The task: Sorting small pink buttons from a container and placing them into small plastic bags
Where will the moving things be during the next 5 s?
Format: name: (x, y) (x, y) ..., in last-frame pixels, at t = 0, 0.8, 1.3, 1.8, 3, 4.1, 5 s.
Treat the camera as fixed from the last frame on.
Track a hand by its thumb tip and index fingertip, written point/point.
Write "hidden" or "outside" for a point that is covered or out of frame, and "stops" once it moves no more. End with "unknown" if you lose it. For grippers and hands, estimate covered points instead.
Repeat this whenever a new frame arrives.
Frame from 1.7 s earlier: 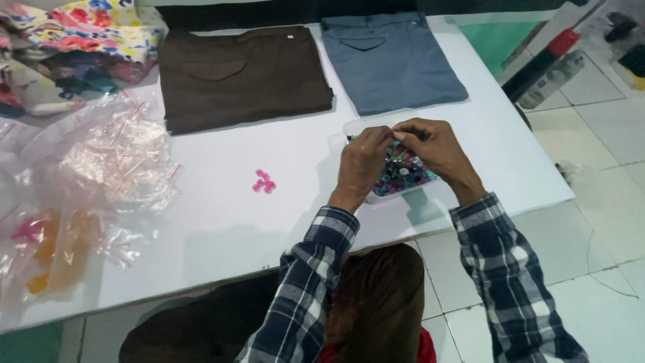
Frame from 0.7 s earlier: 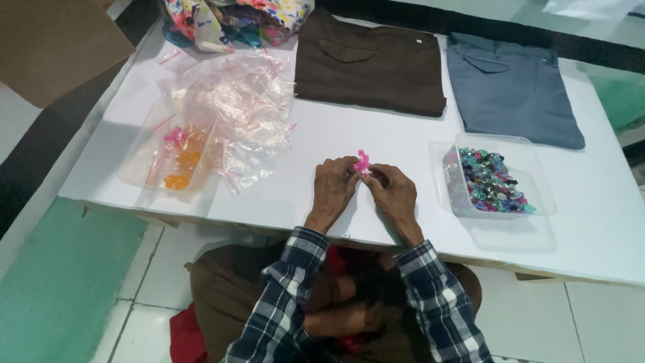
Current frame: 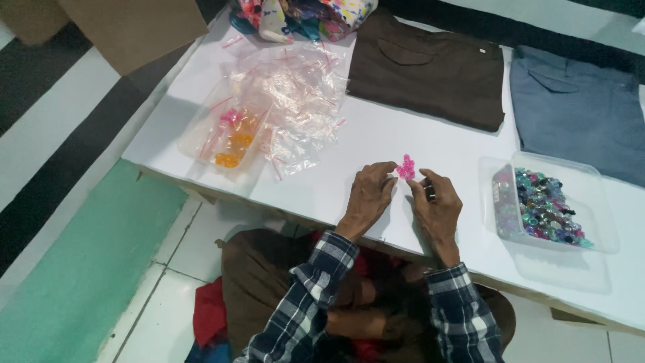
small clear zip bag: hidden (284, 178) (343, 181) (396, 197) (381, 182) (399, 192) (396, 196)
left hand: (394, 179)/(397, 167) (276, 185)/(268, 166) (348, 178)/(326, 151) (402, 191)/(388, 158) (375, 183)/(379, 181) (378, 204)/(399, 192) (380, 199)/(395, 198)
right hand: (410, 179)/(423, 170) (292, 204)/(294, 183) (358, 191)/(355, 187) (404, 199)/(405, 198) (396, 202)/(380, 187) (401, 203)/(401, 202) (400, 203)/(399, 201)

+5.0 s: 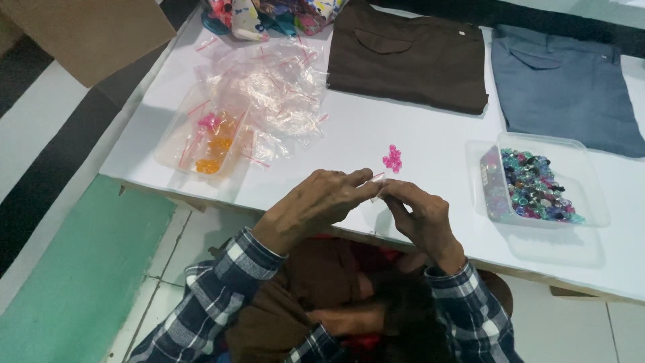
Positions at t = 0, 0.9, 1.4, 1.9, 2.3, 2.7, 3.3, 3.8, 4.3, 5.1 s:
small clear zip bag: (378, 188) (366, 162) (368, 162) (370, 164) (374, 163) (384, 165) (372, 162) (377, 165) (381, 167) (369, 162)
left hand: (361, 193)/(377, 190) (356, 167)/(357, 164) (360, 171)/(362, 161) (361, 172)/(363, 162) (364, 171)/(366, 162) (378, 172)/(377, 166) (364, 169)/(364, 163) (368, 170)/(368, 164) (375, 172)/(372, 167) (361, 168)/(358, 165)
right hand: (383, 194)/(381, 193) (388, 179)/(386, 152) (395, 169)/(400, 156) (397, 170)/(397, 161) (403, 166)/(407, 160) (392, 163)/(390, 151) (386, 168)/(390, 154) (386, 170)/(386, 165) (386, 158)/(387, 146) (394, 158)/(399, 150)

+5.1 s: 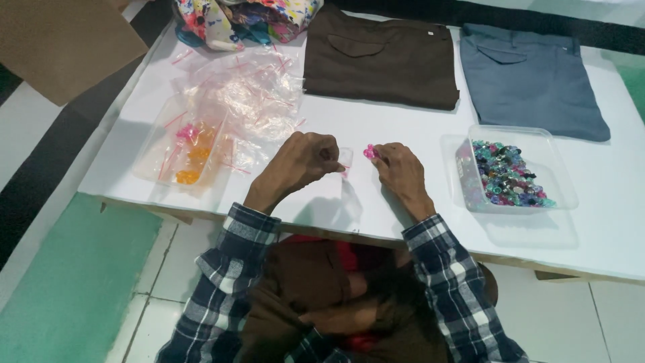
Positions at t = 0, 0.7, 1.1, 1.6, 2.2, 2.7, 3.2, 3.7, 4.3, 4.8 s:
bunch of pink buttons: (370, 152) (366, 153) (349, 172) (346, 171) (353, 173) (347, 173) (352, 171) stops
left hand: (337, 169)/(334, 165) (351, 169)/(348, 164) (345, 166)/(341, 163) (342, 164)/(340, 161) (351, 167)/(348, 163) (344, 167)/(342, 162) (348, 165)/(346, 160) (352, 165)/(348, 161) (353, 166)/(349, 160) (361, 164)/(352, 151)
right hand: (372, 158)/(376, 150) (364, 154)/(361, 144) (378, 142)/(376, 132) (377, 161)/(375, 155) (360, 158)/(357, 147) (371, 164)/(367, 157) (365, 150)/(362, 140) (357, 157)/(351, 150) (364, 161)/(357, 158) (378, 155)/(371, 145)

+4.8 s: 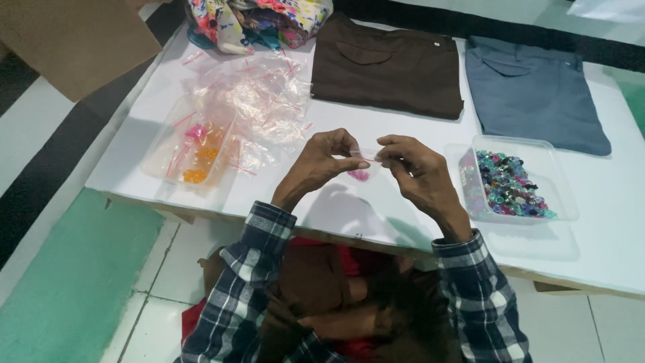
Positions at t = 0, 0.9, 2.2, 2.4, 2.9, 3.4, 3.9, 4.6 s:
small clear zip bag: (361, 168) (366, 170) (358, 172) (355, 172) (317, 162) (299, 168) (296, 172) (298, 182)
bunch of pink buttons: (359, 175) (366, 179) (357, 179) (353, 179) (321, 173) (304, 180) (302, 183) (300, 190)
left hand: (368, 170)/(360, 156) (368, 171)/(365, 161) (369, 166)/(369, 156) (365, 162)/(367, 157) (313, 140)/(314, 139) (291, 151)/(292, 146) (291, 156)/(292, 150) (306, 159)/(307, 151)
right hand: (385, 161)/(379, 151) (373, 157)/(379, 145) (366, 158)/(365, 155) (366, 157)/(364, 156) (336, 171)/(336, 163) (318, 172)/(321, 162) (314, 178)/(317, 171) (298, 178)/(302, 163)

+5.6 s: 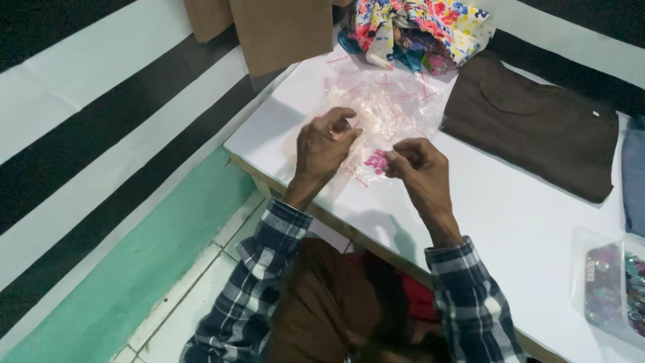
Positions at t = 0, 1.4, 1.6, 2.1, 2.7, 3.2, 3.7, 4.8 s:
small clear zip bag: (371, 151) (327, 153) (333, 146) (337, 150) (341, 155) stops
bunch of pink buttons: (377, 161) (329, 152) (335, 146) (340, 151) (345, 157) stops
left hand: (360, 133)/(356, 115) (318, 142)/(328, 130) (326, 139)/(332, 130) (425, 152)/(426, 147) outside (641, 281)/outside outside (610, 273)/(611, 274)
right hand: (387, 152)/(395, 146) (333, 159)/(328, 153) (337, 160)/(335, 146) (479, 196)/(478, 187) outside outside outside/(639, 299) outside

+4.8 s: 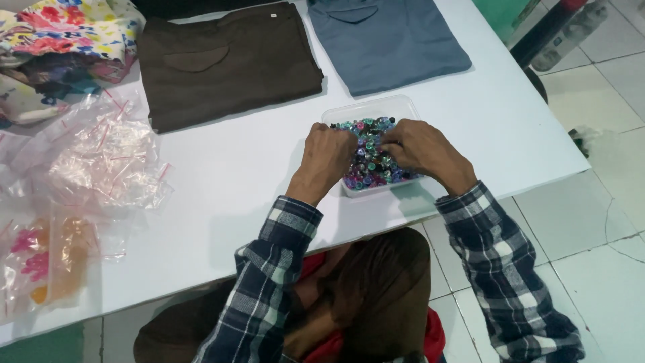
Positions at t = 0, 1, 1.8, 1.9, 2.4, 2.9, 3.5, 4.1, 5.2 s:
small pink buttons: hidden hidden hidden hidden (390, 127) (380, 123) (262, 174) (259, 176) (265, 170)
small pink button: hidden hidden hidden hidden (371, 125) (354, 125) (254, 175) (255, 180) (256, 175)
left hand: (342, 153)/(344, 152) (338, 140)/(352, 136) (364, 135)/(366, 133) (361, 128)/(370, 128) (374, 130)/(374, 118) (360, 132)/(358, 123) (253, 178)/(253, 172) (256, 182)/(253, 173) (345, 154)/(353, 151)
right hand: (385, 147)/(381, 144) (369, 136)/(364, 129) (394, 142)/(381, 134) (392, 134)/(383, 125) (385, 131)/(389, 121) (377, 127)/(379, 119) (258, 178)/(259, 173) (260, 181)/(259, 166) (398, 133)/(381, 127)

